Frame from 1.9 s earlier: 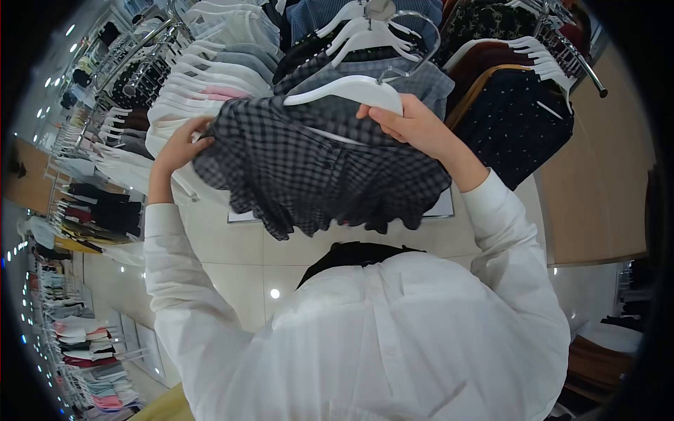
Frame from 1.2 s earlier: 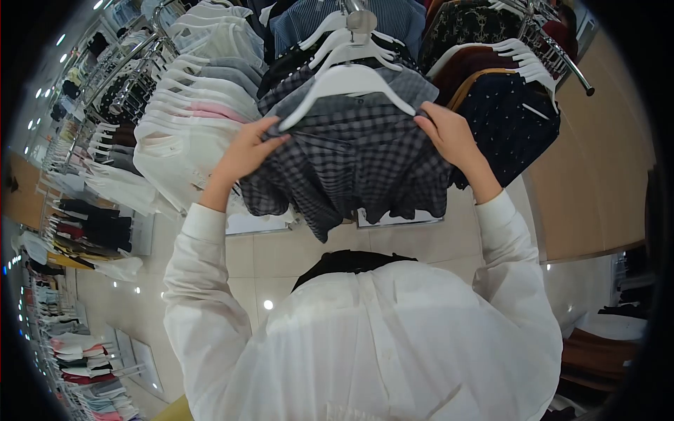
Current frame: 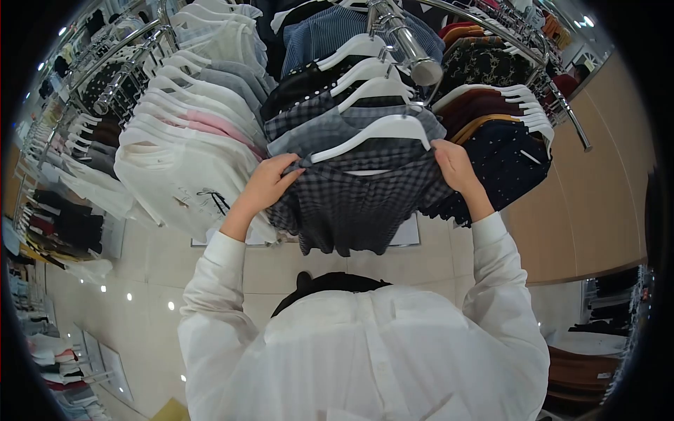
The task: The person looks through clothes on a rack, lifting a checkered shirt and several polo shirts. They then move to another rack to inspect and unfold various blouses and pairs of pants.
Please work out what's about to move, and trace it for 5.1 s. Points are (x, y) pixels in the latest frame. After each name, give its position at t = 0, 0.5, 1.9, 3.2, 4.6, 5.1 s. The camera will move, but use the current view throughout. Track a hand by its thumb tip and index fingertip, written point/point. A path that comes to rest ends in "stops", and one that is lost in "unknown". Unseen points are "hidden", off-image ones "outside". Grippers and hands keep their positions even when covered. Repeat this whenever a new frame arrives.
black polka-dot blouse on hanger: (314, 93) (314, 93) (322, 88) (330, 96) (310, 109) (310, 109)
left hand: (300, 173)/(297, 161) (309, 137)/(313, 125) (296, 92)/(295, 84) (304, 98)/(299, 74) (304, 325)/(293, 296) (227, 353)/(231, 332)
right hand: (433, 148)/(435, 147) (416, 123)/(414, 112) (392, 120)/(385, 98) (430, 100)/(428, 88) (307, 314)/(300, 290) (224, 350)/(217, 337)

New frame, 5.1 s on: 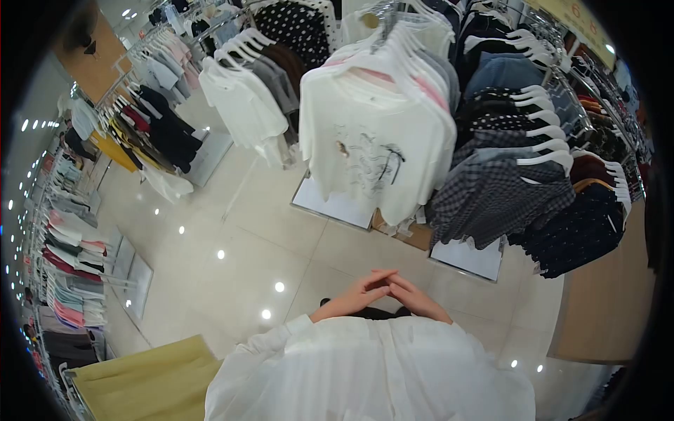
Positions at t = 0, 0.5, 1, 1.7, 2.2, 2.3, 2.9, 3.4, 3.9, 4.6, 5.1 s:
left hand: (388, 290)/(398, 272) (285, 273)/(298, 257) (276, 220)/(287, 206) (244, 206)/(242, 194) (203, 236)/(202, 223) (190, 246)/(190, 233) (159, 291)/(157, 281) (135, 260)/(135, 256) (119, 247)/(117, 245) (97, 234)/(97, 229) (84, 232)/(82, 235)
right hand: (391, 286)/(376, 273) (289, 273)/(286, 269) (285, 221)/(280, 221) (247, 207)/(243, 215) (200, 235)/(202, 240) (191, 245)/(195, 249) (166, 290)/(172, 292) (138, 260)/(142, 267) (123, 247)/(125, 256) (100, 234)/(100, 239) (90, 212)/(89, 215)

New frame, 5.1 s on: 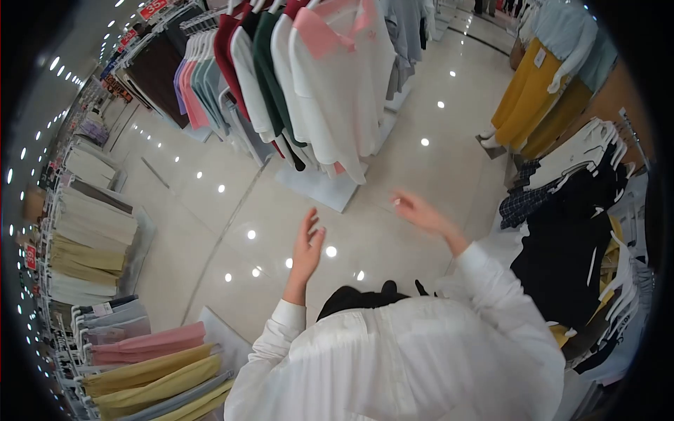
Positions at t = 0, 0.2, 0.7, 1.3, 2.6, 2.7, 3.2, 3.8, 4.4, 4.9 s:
white polo with pink collar: (339, 89) (339, 89) (333, 77) (343, 83) (346, 104) (347, 99) (358, 65) (383, 36) (415, 24) (435, 23)
pink shorts on clip hanger: hidden hidden hidden hidden hidden hidden hidden (403, 27) (392, 30) (419, 35)
left hand: (321, 229)/(312, 208) (307, 216)/(305, 207) (334, 147)/(328, 145) (270, 160)/(266, 164) (347, 158)/(337, 167) (351, 155)/(335, 163) (405, 84)/(400, 56) (430, 33)/(382, 26) (438, 1)/(414, 9) (444, 2)/(416, 3)
right hand: (396, 209)/(390, 191) (406, 134)/(398, 126) (397, 46)/(397, 47) (405, 41)/(399, 43) (415, 115)/(403, 115) (416, 118)/(405, 115) (426, 143)/(416, 142) (423, 44)/(401, 40) (400, 34)/(391, 18) (432, 52)/(422, 42)

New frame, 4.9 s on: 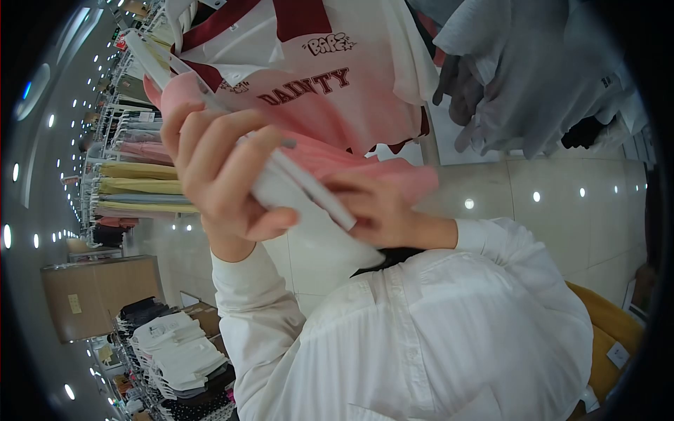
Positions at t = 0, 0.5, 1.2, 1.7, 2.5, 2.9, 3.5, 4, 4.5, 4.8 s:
white polo with pink collar: (290, 216) (268, 143) (258, 154) (263, 158) (274, 139) (271, 122) (263, 117) (264, 112) (285, 97) (304, 99)
pink shorts on clip hanger: (353, 171) (334, 166) (333, 181) (358, 182) (339, 159) (342, 230) (369, 158) (374, 161) hidden hidden
white DAINTY polo with maroon collar: (316, 79) (316, 79) (316, 79) (316, 79) (316, 79) (316, 79) (316, 79) (316, 79) (348, 3) (318, 18)
left hand: (295, 225)/(252, 148) (379, 251)/(342, 204) (354, 291)/(323, 242) (352, 266)/(318, 239) (362, 220)/(336, 211) (304, 138)/(277, 101) (180, 68)/(172, 68) (176, 36)/(186, 28) (178, 34)/(170, 26) (180, 33)/(176, 19)
right hand: (338, 216)/(324, 193) (348, 234)/(339, 215) (386, 231)/(369, 201) (479, 167)/(469, 160) (443, 193)/(433, 179) (299, 50)/(275, 21) (232, 29)/(245, 22) (238, 5)/(255, 1) outside (307, 19)/(298, 10)

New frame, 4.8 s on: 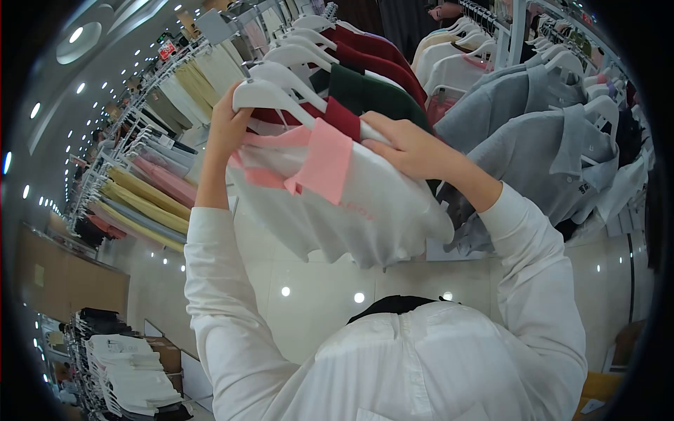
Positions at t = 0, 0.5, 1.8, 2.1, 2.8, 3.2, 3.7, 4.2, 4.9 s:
white polo with pink collar: (337, 198) (342, 205) (347, 186) (352, 179) (337, 189) (333, 185) (332, 175) (330, 174) (336, 131)
pink shorts on clip hanger: hidden hidden hidden hidden (415, 247) (394, 257) (381, 256) hidden hidden
white DAINTY polo with maroon collar: (363, 128) (372, 149) (381, 121) (381, 121) (388, 108) (388, 108) (385, 107) (380, 111) hidden
white Harvard polo with maroon sleeves: (381, 69) (381, 69) (379, 65) (385, 66) (395, 66) (465, 135) (502, 219) (484, 319) (388, 278)
left hand: (251, 98)/(251, 81) (238, 112)/(243, 91) (239, 85)/(245, 77) (244, 86)/(254, 80) (258, 85)/(257, 75) (265, 71)/(264, 57) (271, 55)/(275, 49) (265, 58)/(272, 60) (299, 51)/(280, 44)
right hand: (367, 144)/(360, 129) (371, 113)/(355, 94) (371, 54)/(368, 44) (346, 56)/(341, 41) (402, 35)/(406, 22) (530, 86)/(530, 57) (633, 246)/(644, 217) unknown

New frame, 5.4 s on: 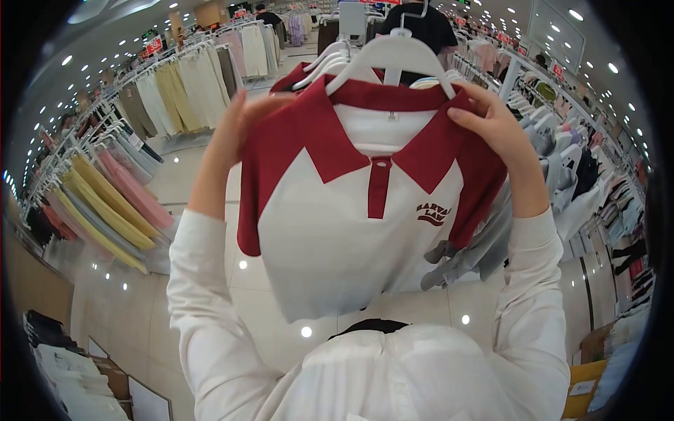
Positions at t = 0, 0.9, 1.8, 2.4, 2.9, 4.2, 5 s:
white polo with pink collar: (364, 141) (379, 119) (379, 119) (379, 119) (379, 119) (379, 119) hidden
white Harvard polo with maroon sleeves: (363, 205) (349, 220) (337, 217) (343, 220) (345, 222) (167, 251) hidden
left hand: (260, 100)/(289, 90) (275, 137)/(285, 109) (239, 190)/(234, 179) (263, 226)/(257, 214) (267, 229)/(263, 225) (139, 351)/(144, 353) (110, 339)/(113, 341)
right hand: (451, 112)/(439, 89) (425, 151)/(409, 132) (387, 138)/(383, 113) (433, 180)/(429, 153) (426, 200)/(434, 186) (233, 309)/(230, 309) (126, 263)/(124, 264)

